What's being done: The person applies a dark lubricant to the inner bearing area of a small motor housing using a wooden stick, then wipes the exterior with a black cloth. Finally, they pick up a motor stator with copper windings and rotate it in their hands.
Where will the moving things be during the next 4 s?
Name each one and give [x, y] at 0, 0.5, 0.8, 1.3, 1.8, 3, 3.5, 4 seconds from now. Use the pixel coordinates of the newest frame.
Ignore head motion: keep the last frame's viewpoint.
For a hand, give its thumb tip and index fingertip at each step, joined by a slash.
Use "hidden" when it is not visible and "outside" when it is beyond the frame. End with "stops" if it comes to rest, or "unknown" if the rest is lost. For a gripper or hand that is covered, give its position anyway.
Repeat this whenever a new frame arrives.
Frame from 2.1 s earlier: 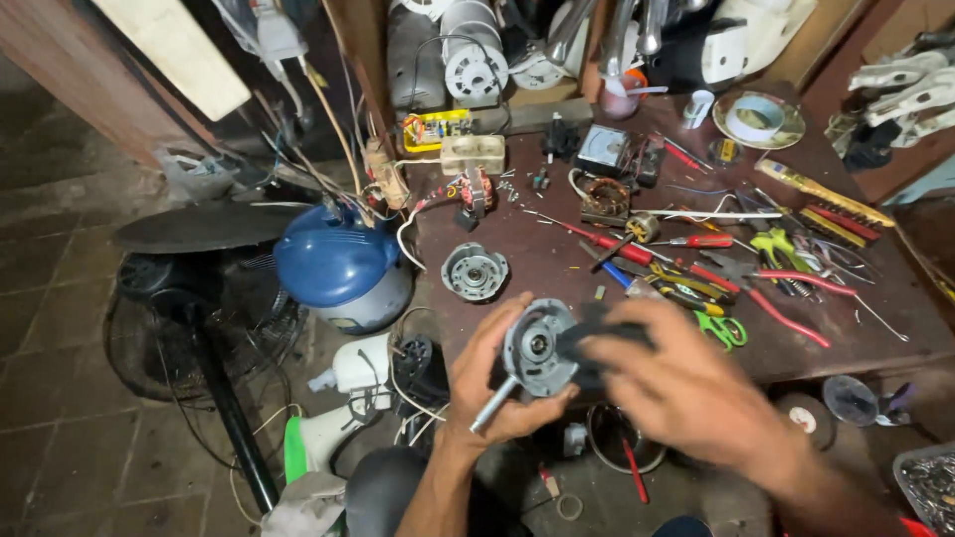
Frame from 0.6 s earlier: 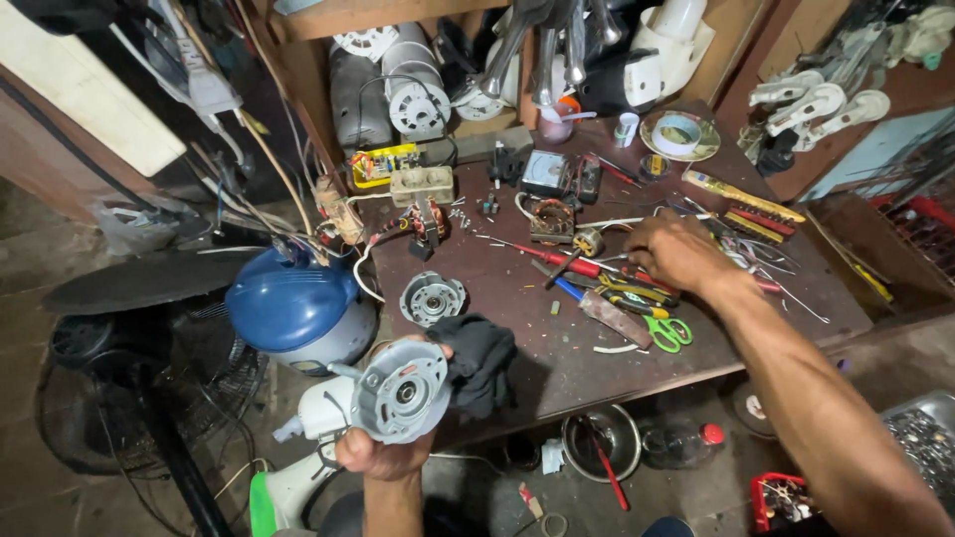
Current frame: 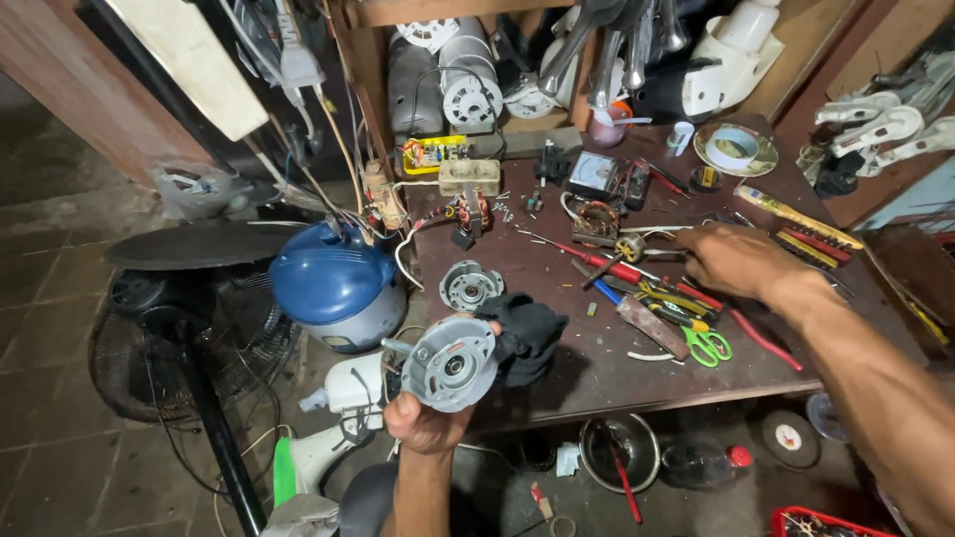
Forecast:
gray metal motor housing with protruding rod: [452, 364] [506, 382] [457, 363] [403, 395] [429, 403] [532, 382] stops
black cloth: [524, 337] [578, 345] [564, 353] [495, 366] [520, 413] [608, 342] [552, 395] [560, 404]
left hand: [413, 401]/[465, 318] [482, 430]/[510, 330] [437, 406]/[457, 320] [344, 432]/[434, 339] [362, 407]/[461, 343] [536, 441]/[539, 333] [536, 443]/[535, 337] [540, 441]/[536, 341]
right hand: [691, 265]/[681, 249] [558, 387]/[610, 362] [626, 393]/[662, 416] [617, 465]/[590, 459] [554, 420]/[559, 442] [610, 395]/[645, 403] [562, 431]/[588, 421] [580, 423]/[602, 416]

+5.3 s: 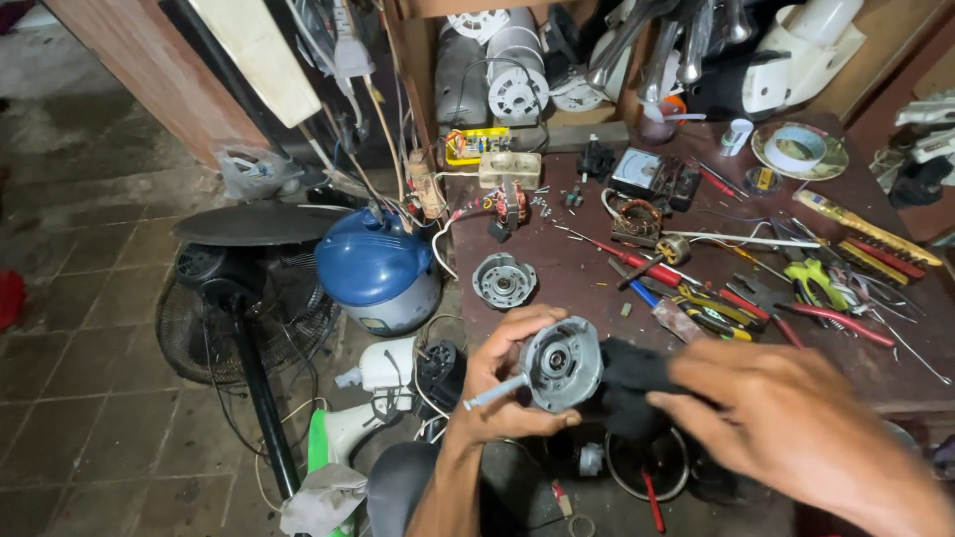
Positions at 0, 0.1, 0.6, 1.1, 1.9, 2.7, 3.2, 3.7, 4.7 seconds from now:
gray metal motor housing with protruding rod: [561, 362] [570, 365] [526, 342] [557, 336] [557, 348] [578, 356] [674, 326] [667, 334] [481, 319]
black cloth: [633, 388] [621, 412] [659, 373] [929, 257] [860, 302] stops
left hand: [572, 418]/[553, 323] [584, 422]/[565, 326] [554, 395]/[502, 308] [583, 374]/[522, 288] [587, 407]/[486, 309] [617, 401]/[547, 330] [664, 371]/[636, 287] [629, 337]/[646, 312] [439, 313]/[500, 297]
right hand: [661, 408]/[680, 402] [637, 414]/[653, 406] [733, 355]/[711, 330] outside [667, 380]/[662, 357] [595, 447]/[624, 327] [642, 379]/[690, 277] [646, 384]/[687, 285] [566, 264]/[567, 200]

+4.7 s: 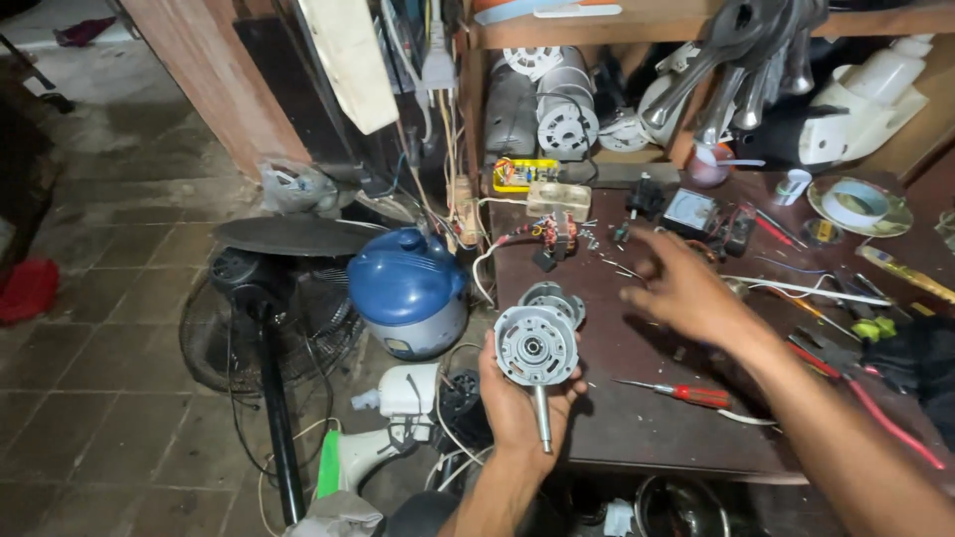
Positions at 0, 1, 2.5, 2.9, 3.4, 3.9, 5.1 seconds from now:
gray metal motor housing with protruding rod: [534, 346] [543, 353] [609, 401] [608, 405] [610, 413] [602, 403] [638, 370]
motor stator with copper windings and white cable: [558, 233] [588, 192] [673, 384] [666, 404] [669, 415] [647, 414] [669, 403]
left hand: [491, 335]/[555, 325] [499, 337]/[566, 333] [565, 388]/[594, 348] [571, 396]/[596, 352] [579, 401]/[596, 352] [579, 397]/[602, 345] [617, 401]/[655, 367]
right hand: [624, 297]/[627, 233] [583, 227]/[594, 159] [642, 413]/[677, 333] [646, 442]/[694, 353] [649, 452]/[690, 365] [632, 459]/[668, 370] [649, 447]/[681, 360]

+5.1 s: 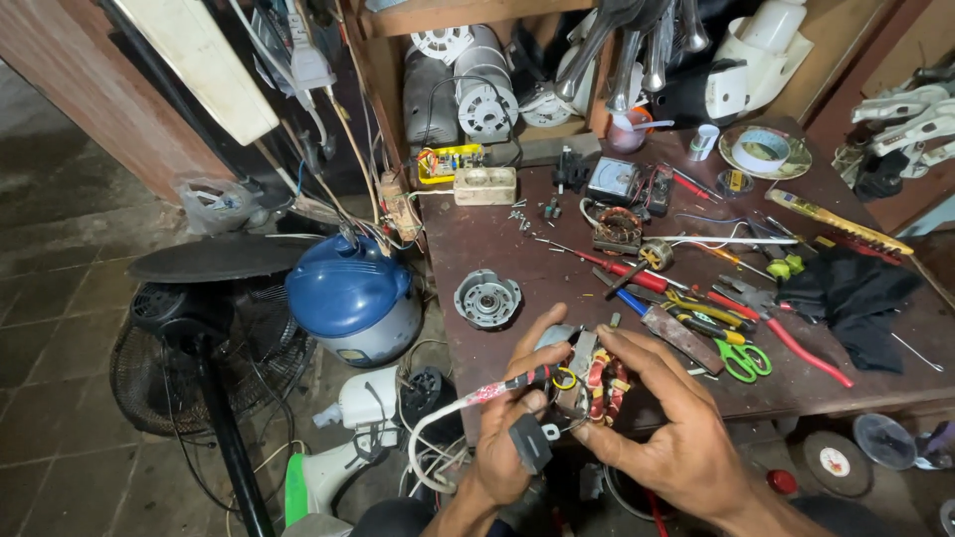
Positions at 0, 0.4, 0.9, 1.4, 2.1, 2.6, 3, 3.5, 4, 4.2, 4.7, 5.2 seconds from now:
gray metal motor housing with protruding rod: [554, 355] [552, 358] [540, 362] [543, 377] [545, 372] [543, 380] [537, 381] [535, 379] [537, 377] [538, 372] stops
motor stator with copper windings and white cable: [595, 379] [591, 378] [582, 382] [583, 387] [584, 390] [581, 394] [578, 394] [576, 399] [575, 396] [575, 389] stops
left hand: [536, 391]/[571, 349] [557, 403]/[564, 330] [566, 417]/[546, 333] [566, 417]/[554, 342] [528, 408]/[551, 329] [537, 421]/[554, 358] [537, 412]/[556, 346] [529, 389]/[551, 338] [533, 376]/[551, 327] [529, 371]/[552, 323] [532, 367]/[556, 323] [535, 363]/[560, 328]
right hand: [584, 425]/[603, 334] [581, 421]/[600, 335] [577, 438]/[601, 340] [576, 437]/[601, 346] [572, 435]/[602, 348] [572, 440]/[599, 351] [573, 445]/[592, 351] [572, 450]/[585, 354] [566, 441]/[582, 350] [570, 431]/[580, 347] stops

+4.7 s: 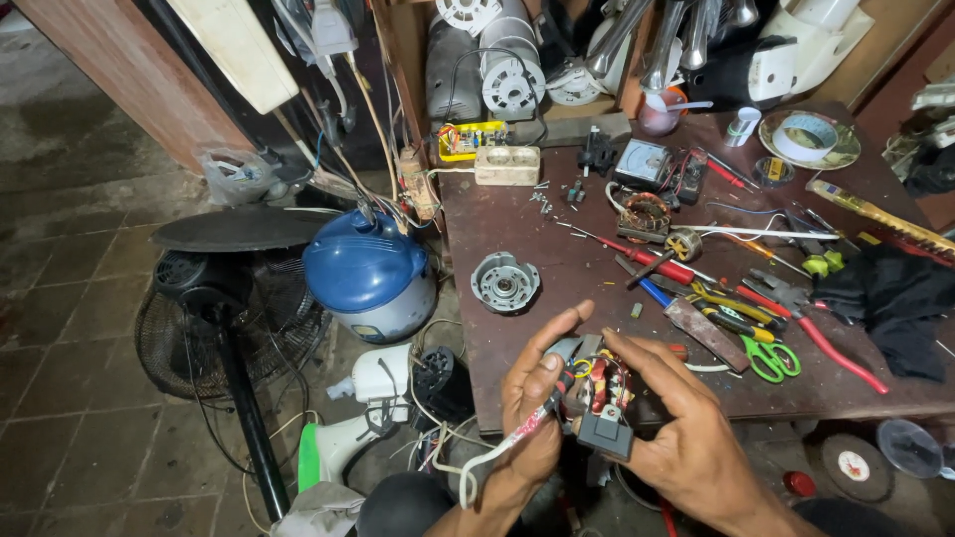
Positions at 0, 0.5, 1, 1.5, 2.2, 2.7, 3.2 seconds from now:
gray metal motor housing with protruding rod: [561, 361] [562, 359] [569, 359] [553, 373] [549, 366] [555, 395] [569, 409]
motor stator with copper windings and white cable: [600, 379] [599, 375] [600, 373] [585, 371] [564, 367] [588, 381] [589, 413]
left hand: [552, 357]/[578, 313] [556, 353]/[583, 318] [557, 346]/[579, 316] [540, 337]/[564, 311] [518, 334]/[553, 327] [538, 358]/[567, 370] [556, 364]/[594, 379]
right hand: [592, 424]/[603, 336] [593, 420]/[604, 336] [589, 418]/[598, 330] [565, 416]/[582, 322] [559, 416]/[585, 322] [561, 418]/[558, 374] [599, 318]/[615, 349]

